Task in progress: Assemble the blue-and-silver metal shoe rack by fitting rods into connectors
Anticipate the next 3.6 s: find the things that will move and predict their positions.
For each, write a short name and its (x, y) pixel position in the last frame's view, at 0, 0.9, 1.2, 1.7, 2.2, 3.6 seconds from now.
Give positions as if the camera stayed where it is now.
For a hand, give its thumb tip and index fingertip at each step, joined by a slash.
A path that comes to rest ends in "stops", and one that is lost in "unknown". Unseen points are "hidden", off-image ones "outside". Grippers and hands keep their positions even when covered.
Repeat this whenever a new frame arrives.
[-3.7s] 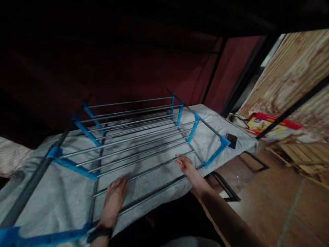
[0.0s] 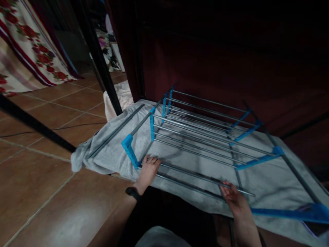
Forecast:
silver metal rod: (191, 174) (191, 166) stops
left hand: (160, 164)/(163, 164) (172, 162)/(169, 161) (171, 161)/(169, 161) (171, 161)/(169, 161) (172, 164)/(172, 163) (169, 163)/(170, 160)
right hand: (231, 186)/(232, 185) (223, 176)/(225, 177) (224, 176)/(225, 177) (223, 175)/(225, 177) (222, 179)/(225, 178) (229, 179)/(230, 179)

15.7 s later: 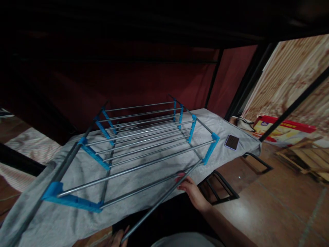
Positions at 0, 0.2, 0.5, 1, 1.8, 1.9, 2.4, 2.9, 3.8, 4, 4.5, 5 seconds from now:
silver metal rod: (162, 200) (160, 190) (151, 184) (157, 170) (154, 165) (154, 166) (154, 164) (154, 164) (160, 165) (160, 165) (156, 165) (151, 164)
right hand: (182, 184)/(180, 177) (182, 168)/(182, 165) (183, 160)/(184, 158) (182, 160)/(181, 156) (175, 158)/(176, 156) (176, 158)/(176, 156) (177, 154)/(177, 155) (183, 152)/(185, 153) (185, 155)/(185, 153) (185, 154)/(185, 153) (184, 153)/(185, 153) (191, 148)/(193, 148)

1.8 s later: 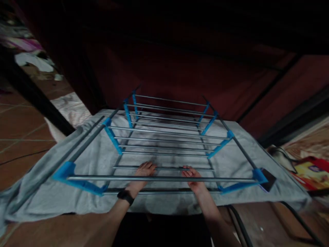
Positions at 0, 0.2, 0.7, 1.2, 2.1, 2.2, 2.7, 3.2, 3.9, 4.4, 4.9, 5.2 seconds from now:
silver metal rod: (164, 168) (164, 169) (165, 167) (165, 167) (170, 170) (170, 169) (166, 169) (163, 167) (162, 167) (169, 167) (170, 166) (174, 163)
left hand: (154, 171)/(156, 169) (154, 171)/(156, 168) (155, 170)/(155, 167) (156, 171)/(156, 170) (155, 173)/(156, 171) (152, 172)/(155, 171) (124, 171)/(127, 169) (119, 170)/(120, 166) (123, 169)/(124, 163) unknown
right hand: (189, 170)/(190, 168) (190, 170)/(191, 168) (193, 167)/(193, 167) (200, 168)/(202, 169) (201, 170)/(201, 168) (201, 169)/(202, 168) (200, 167)/(201, 169) (212, 168)/(214, 168) (210, 171)/(216, 169) (206, 167)/(208, 168) (194, 168)/(197, 166) (195, 160)/(194, 159)

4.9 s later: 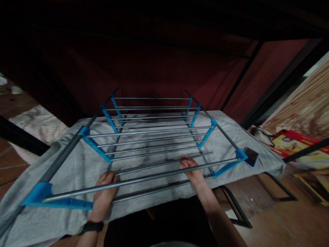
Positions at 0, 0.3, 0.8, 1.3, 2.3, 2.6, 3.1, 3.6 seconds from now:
silver metal rod: (162, 163) (166, 160) (179, 141) (195, 103) (163, 118) (162, 131) (160, 160) (154, 168)
right hand: (185, 160)/(188, 159) (185, 153)/(184, 152) (165, 150)/(165, 145) (174, 138)/(174, 131) (178, 141)/(176, 137) (181, 147)/(179, 143) (178, 164)/(174, 162) (177, 169)/(170, 167)

